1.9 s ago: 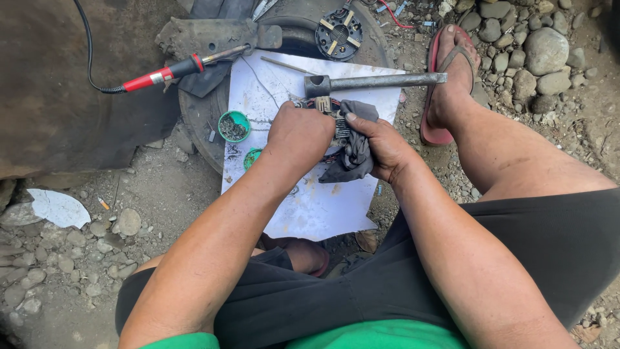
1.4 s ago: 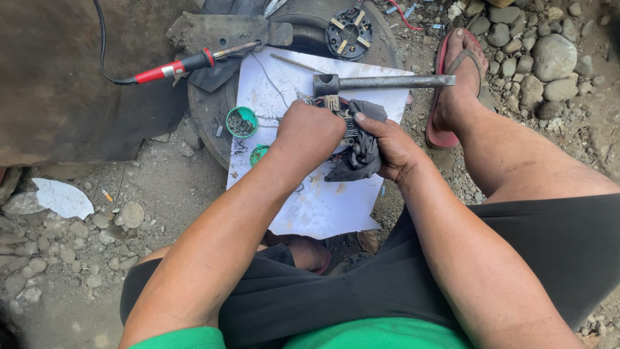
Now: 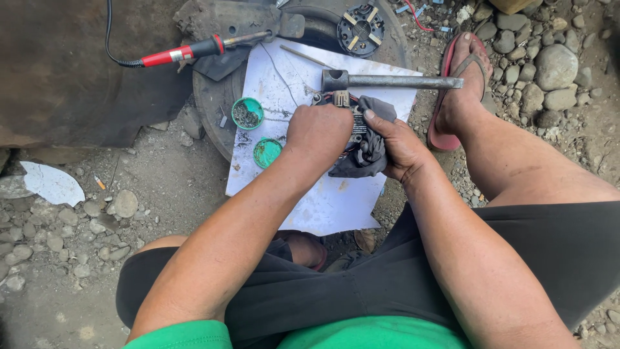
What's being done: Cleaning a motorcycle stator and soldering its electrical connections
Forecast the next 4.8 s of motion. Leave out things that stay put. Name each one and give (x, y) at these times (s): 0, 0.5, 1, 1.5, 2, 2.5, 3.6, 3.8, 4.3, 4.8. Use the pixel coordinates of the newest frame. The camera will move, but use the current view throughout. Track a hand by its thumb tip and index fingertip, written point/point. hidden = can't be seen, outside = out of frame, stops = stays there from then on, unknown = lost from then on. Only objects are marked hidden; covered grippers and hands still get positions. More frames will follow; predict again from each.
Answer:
left hand: (332, 123)/(335, 134) (335, 126)/(335, 132) (357, 142)/(346, 126) (358, 142)/(349, 124) (360, 149)/(349, 127) (359, 149)/(347, 127) (362, 154)/(353, 123) stops
right hand: (360, 112)/(356, 112) (360, 111)/(357, 112) (359, 109)/(357, 113) (359, 109)/(356, 117) (360, 109)/(358, 114) (360, 112)/(357, 119) (362, 114)/(355, 121) (360, 114)/(353, 121) (361, 113)/(352, 124) (364, 108)/(350, 126)

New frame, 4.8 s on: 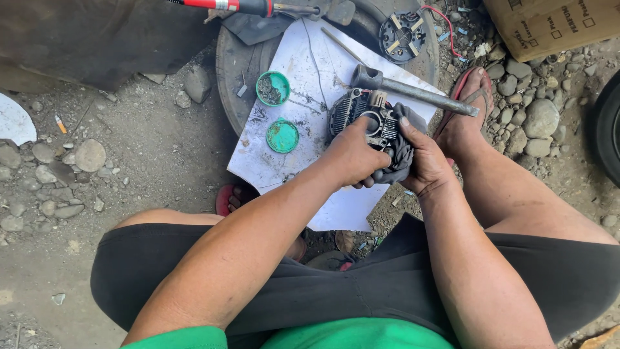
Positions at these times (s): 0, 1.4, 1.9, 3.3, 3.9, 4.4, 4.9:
left hand: (387, 161)/(377, 129) (389, 161)/(381, 128) (387, 158)/(376, 129) (386, 155)/(373, 126) (382, 152)/(368, 123) (357, 126)/(359, 124) (356, 117)/(355, 127)
right hand: (399, 114)/(379, 128) (391, 121)/(393, 123) (396, 118)/(396, 120) (392, 120)/(391, 120) (392, 123)/(389, 119) (395, 119)/(388, 111) (392, 119)/(384, 114)

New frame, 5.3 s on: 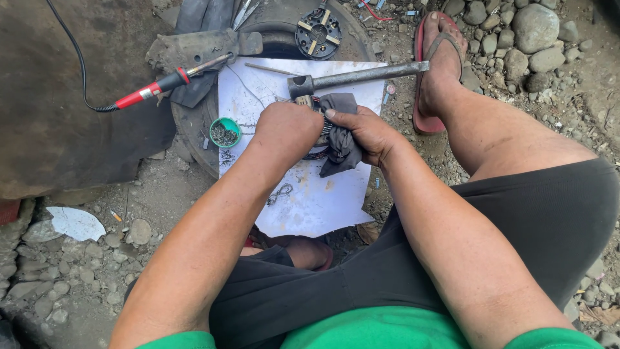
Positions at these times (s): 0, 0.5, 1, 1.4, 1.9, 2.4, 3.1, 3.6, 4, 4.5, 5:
dark grey rag: (340, 137) (343, 138) (351, 144) (324, 182) (338, 177) (343, 176) (356, 179) (352, 175) (347, 183) (341, 184) (333, 202)
small carbon brush with wire lead: hidden hidden (291, 184) (299, 201) (284, 204) (295, 197) (303, 204) (299, 206) (297, 207) (297, 209) (290, 218)
left hand: (301, 126)/(305, 130) (292, 125)/(296, 129) (285, 197)/(278, 182) (296, 214)/(285, 200) (283, 211)/(282, 200) (274, 209)/(267, 219) (294, 230)/(289, 215) (299, 228)/(285, 223) (291, 228)/(279, 224) (290, 227)/(283, 225) (288, 226)/(284, 224)
right hand: (322, 116)/(321, 113) (320, 115)/(320, 115) (320, 156)/(333, 145) (301, 202)/(310, 188) (310, 190)/(320, 178) (318, 172)/(334, 178) (326, 189)/(335, 176) (332, 182)/(340, 172) (319, 194)/(329, 184) (313, 194)/(324, 184) (301, 207)/(316, 195)

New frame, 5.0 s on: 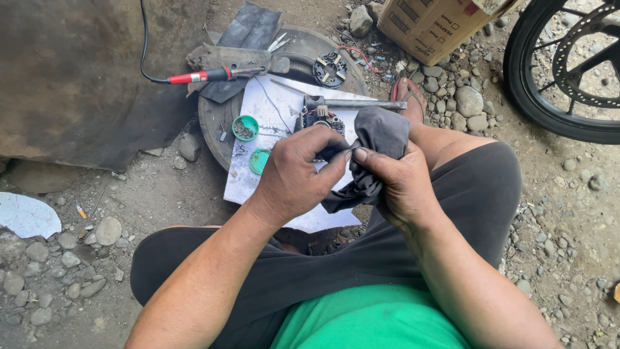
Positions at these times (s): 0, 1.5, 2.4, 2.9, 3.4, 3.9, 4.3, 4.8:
dark grey rag: (378, 143) (390, 136) (385, 138) (380, 139) (384, 139) (386, 140) (380, 140) (376, 140)
left hand: (349, 151)/(347, 149) (350, 152)/(354, 142) (349, 151)/(353, 141) (347, 151)/(352, 140) (343, 151)/(343, 141) (338, 150)/(337, 140) (346, 155)/(347, 146) (348, 150)/(346, 146)
right hand: (353, 147)/(363, 140) (367, 144)/(375, 140) (364, 144)/(371, 141) (356, 148)/(367, 142) (363, 147)/(367, 144) (365, 146)/(370, 145) (355, 146)/(365, 143) (350, 149)/(360, 141)

